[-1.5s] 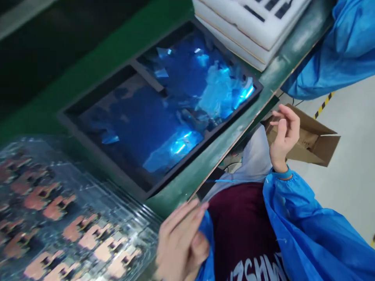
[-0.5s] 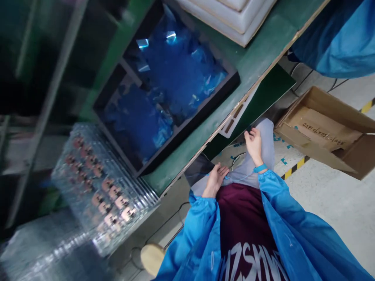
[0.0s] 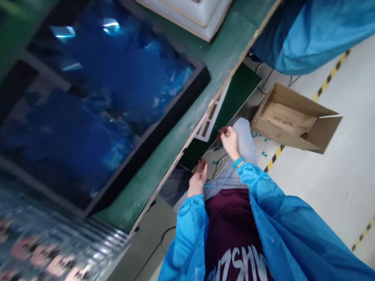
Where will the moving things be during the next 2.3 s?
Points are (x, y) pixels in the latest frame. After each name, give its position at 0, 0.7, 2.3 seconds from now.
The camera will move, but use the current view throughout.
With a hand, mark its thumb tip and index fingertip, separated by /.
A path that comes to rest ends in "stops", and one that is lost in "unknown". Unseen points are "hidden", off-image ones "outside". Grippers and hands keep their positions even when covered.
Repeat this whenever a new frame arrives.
small blue film scrap: (220, 133) (213, 153) hidden
left hand: (196, 158)/(199, 158) (210, 156)/(210, 155) (87, 126)/(87, 113)
right hand: (218, 128)/(219, 130) (217, 152)/(220, 153) (215, 149)/(218, 143)

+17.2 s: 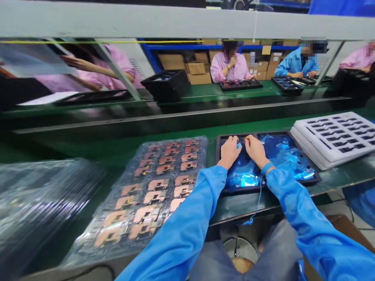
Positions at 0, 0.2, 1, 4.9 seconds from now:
left hand: (239, 145)/(239, 142) (242, 145)/(241, 142) (252, 150)/(246, 137) unknown
right hand: (247, 140)/(245, 141) (246, 140)/(244, 141) (250, 133)/(245, 137) (280, 251)/(282, 252)

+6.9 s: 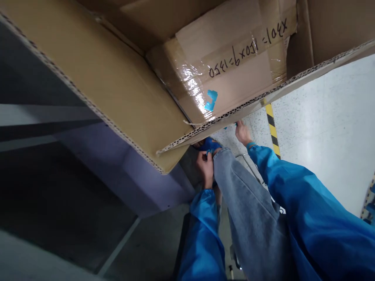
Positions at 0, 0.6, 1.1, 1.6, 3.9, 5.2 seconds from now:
left hand: (209, 152)/(209, 155) (208, 159)/(206, 160) (209, 160)/(205, 158) (198, 260)/(208, 251) unknown

